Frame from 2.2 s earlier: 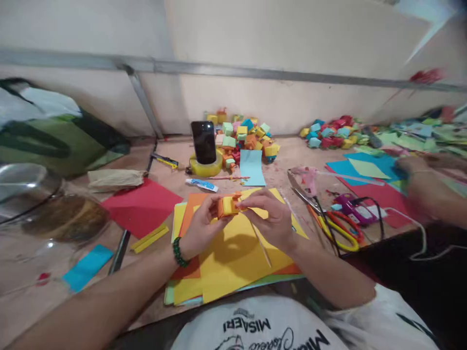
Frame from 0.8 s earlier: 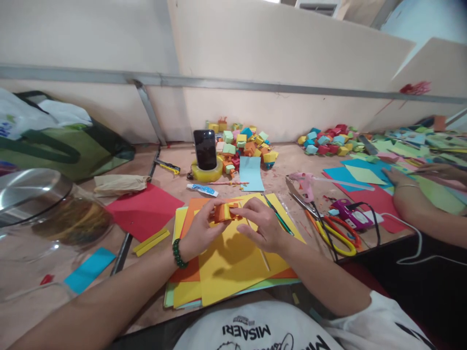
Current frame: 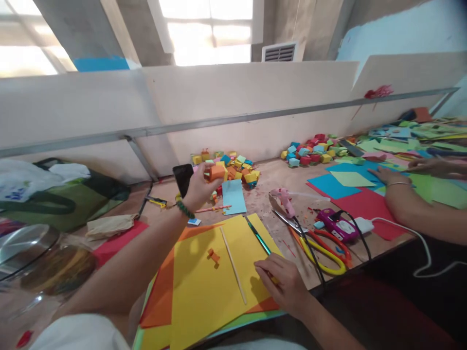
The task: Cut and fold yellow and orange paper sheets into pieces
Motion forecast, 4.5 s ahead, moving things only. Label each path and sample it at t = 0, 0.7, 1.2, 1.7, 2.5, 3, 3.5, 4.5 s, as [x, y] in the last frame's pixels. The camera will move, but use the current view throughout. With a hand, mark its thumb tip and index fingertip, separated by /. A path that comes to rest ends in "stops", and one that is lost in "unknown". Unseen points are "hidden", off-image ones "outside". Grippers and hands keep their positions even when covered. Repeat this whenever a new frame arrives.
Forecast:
orange and yellow paper cube: hidden [201, 228] [197, 239] [199, 240] [197, 240] [197, 239] [192, 240] [194, 243]
pink hot glue gun: [285, 200] [285, 200] hidden hidden [267, 220] [266, 225] [265, 233] hidden
long translucent glue stick: [312, 196] [312, 196] hidden hidden [338, 219] [346, 234] [348, 237] hidden
left hand: [223, 178]/[216, 168] [204, 242]/[203, 222] [205, 248]/[205, 233] [207, 249]/[209, 233] [209, 248]/[210, 233] [209, 248]/[211, 233] [209, 245]/[207, 233] [209, 249]/[209, 234]
right hand: [260, 265]/[254, 270] [268, 245]/[265, 240] unknown

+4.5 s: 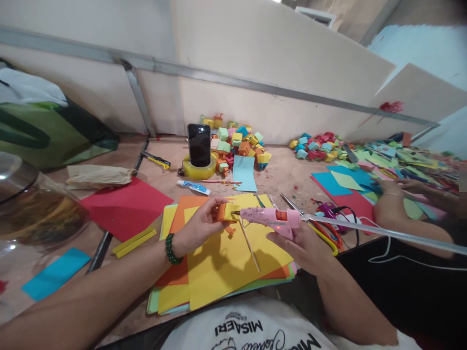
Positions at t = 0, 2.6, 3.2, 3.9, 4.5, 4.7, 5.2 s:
orange and yellow paper cube: [228, 213] [230, 212] [209, 205] [218, 213] stops
pink hot glue gun: hidden [278, 222] [278, 195] [257, 192] [251, 185] stops
long translucent glue stick: hidden [384, 234] [357, 223] [289, 260] [294, 262] [293, 257] [297, 259]
left hand: [233, 221]/[229, 206] [234, 220]/[228, 207] [213, 209]/[210, 194] [256, 219]/[247, 190] [246, 210]/[238, 192] [244, 208]/[236, 188] [239, 205]/[227, 173]

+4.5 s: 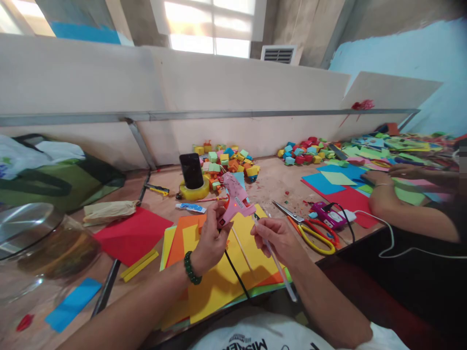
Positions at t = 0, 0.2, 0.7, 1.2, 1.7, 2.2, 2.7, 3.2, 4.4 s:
pink hot glue gun: [236, 197] [235, 196] [235, 196] [206, 179] [221, 192] [230, 195] [239, 206] [243, 209] [218, 201]
long translucent glue stick: [276, 260] [275, 256] [277, 256] [272, 255] [275, 246] [330, 206] [363, 217] [350, 256] [304, 209]
left hand: [233, 221]/[225, 206] [231, 219]/[223, 203] [227, 217]/[214, 190] [213, 201]/[194, 178] [225, 214]/[214, 191] [233, 219]/[226, 198] [244, 227]/[237, 222] [247, 233]/[239, 227] [238, 224]/[224, 209]
right hand: [255, 226]/[253, 236] [250, 224]/[248, 237] [252, 226]/[250, 240] [254, 234]/[251, 245] [270, 229]/[262, 237] [321, 208]/[310, 203] [330, 213]/[319, 209] [296, 231]/[297, 223] [276, 205]/[285, 198]

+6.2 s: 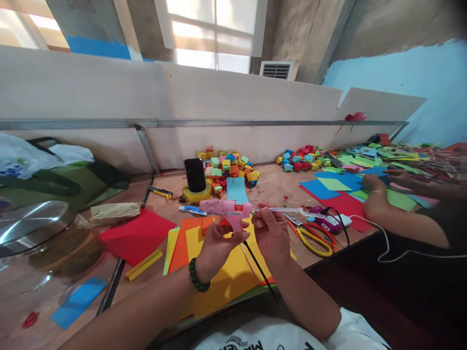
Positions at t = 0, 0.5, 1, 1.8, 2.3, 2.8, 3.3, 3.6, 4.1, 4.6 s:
orange and yellow paper cube: [207, 224] [207, 224] [207, 224] [207, 224] [208, 226] [225, 220] [216, 217] [217, 218] [221, 222] [221, 223]
pink hot glue gun: [229, 211] [232, 210] [241, 207] [301, 187] [294, 190] [270, 203] [254, 220] [254, 219] [259, 223] [257, 223]
long translucent glue stick: [286, 210] [288, 211] [293, 220] [352, 202] [348, 204] [332, 208] [330, 227] [333, 226] [340, 223] [338, 231]
left hand: [251, 234]/[243, 224] [253, 233]/[245, 225] [260, 229]/[254, 220] unknown
right hand: [263, 208]/[260, 208] [262, 208]/[260, 205] [260, 213]/[261, 206] [296, 192]/[297, 193] [287, 195]/[292, 201] [260, 217]/[262, 224] [251, 233]/[251, 234] [252, 231]/[253, 234] [258, 234]/[259, 238] [257, 239]/[245, 226]

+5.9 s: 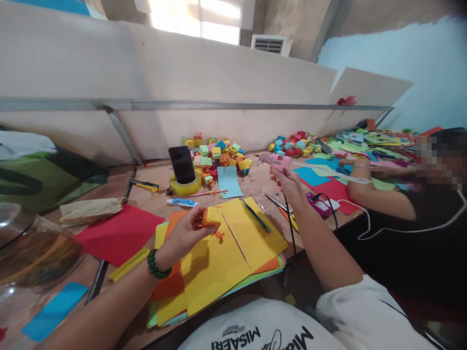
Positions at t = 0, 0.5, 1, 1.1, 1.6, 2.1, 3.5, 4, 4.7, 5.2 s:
orange and yellow paper cube: [210, 219] [207, 212] [204, 212] [204, 211] [197, 206] [206, 214] [211, 225] [211, 226] [210, 219] [214, 221]
small orange paper figure: [219, 235] [219, 235] [219, 235] [219, 235] [219, 235] [223, 227] [220, 219] [222, 219] [219, 215] [221, 221]
pink hot glue gun: [277, 163] [261, 178] [267, 174] [267, 175] [267, 183] stops
long translucent glue stick: [328, 174] hidden hidden hidden hidden [287, 172] [287, 172] [287, 172] hidden hidden
left hand: [219, 227]/[214, 216] [214, 221]/[208, 210] [209, 219]/[205, 211] [209, 219]/[204, 211] [205, 212]/[197, 203] [211, 220]/[205, 211] [212, 232]/[215, 220] [213, 232]/[214, 220] [216, 226]/[213, 214] [219, 229]/[217, 214]
right hand: [270, 170]/[272, 178] [257, 178]/[263, 183] [265, 177]/[270, 182] [263, 178]/[269, 183] [264, 201]/[267, 203] [227, 224]/[224, 227] [227, 227]/[218, 231] [225, 233]/[216, 225] [237, 220]/[224, 219] [224, 226]/[222, 225]

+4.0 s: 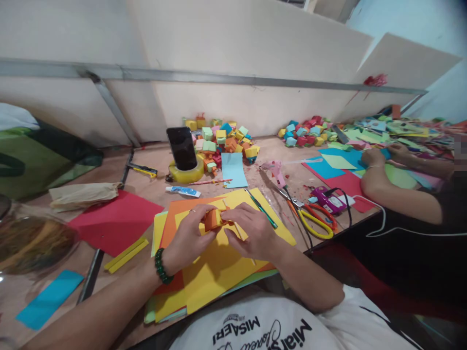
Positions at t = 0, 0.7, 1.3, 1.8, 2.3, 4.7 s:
orange and yellow paper cube: [213, 220] [212, 212] [216, 214] [215, 216] [212, 209] [199, 220]
small orange paper figure: [225, 216] [222, 211] [224, 215] [223, 217] [222, 206] [210, 224]
left hand: [215, 226]/[216, 213] [218, 219]/[215, 205] [221, 223]/[219, 206] [223, 226]/[221, 209] [213, 215]/[210, 190] [203, 233]/[198, 214]
right hand: [229, 229]/[219, 221] [242, 216]/[228, 214] [227, 221]/[225, 220] [229, 222]/[227, 218] [235, 212]/[239, 192] unknown

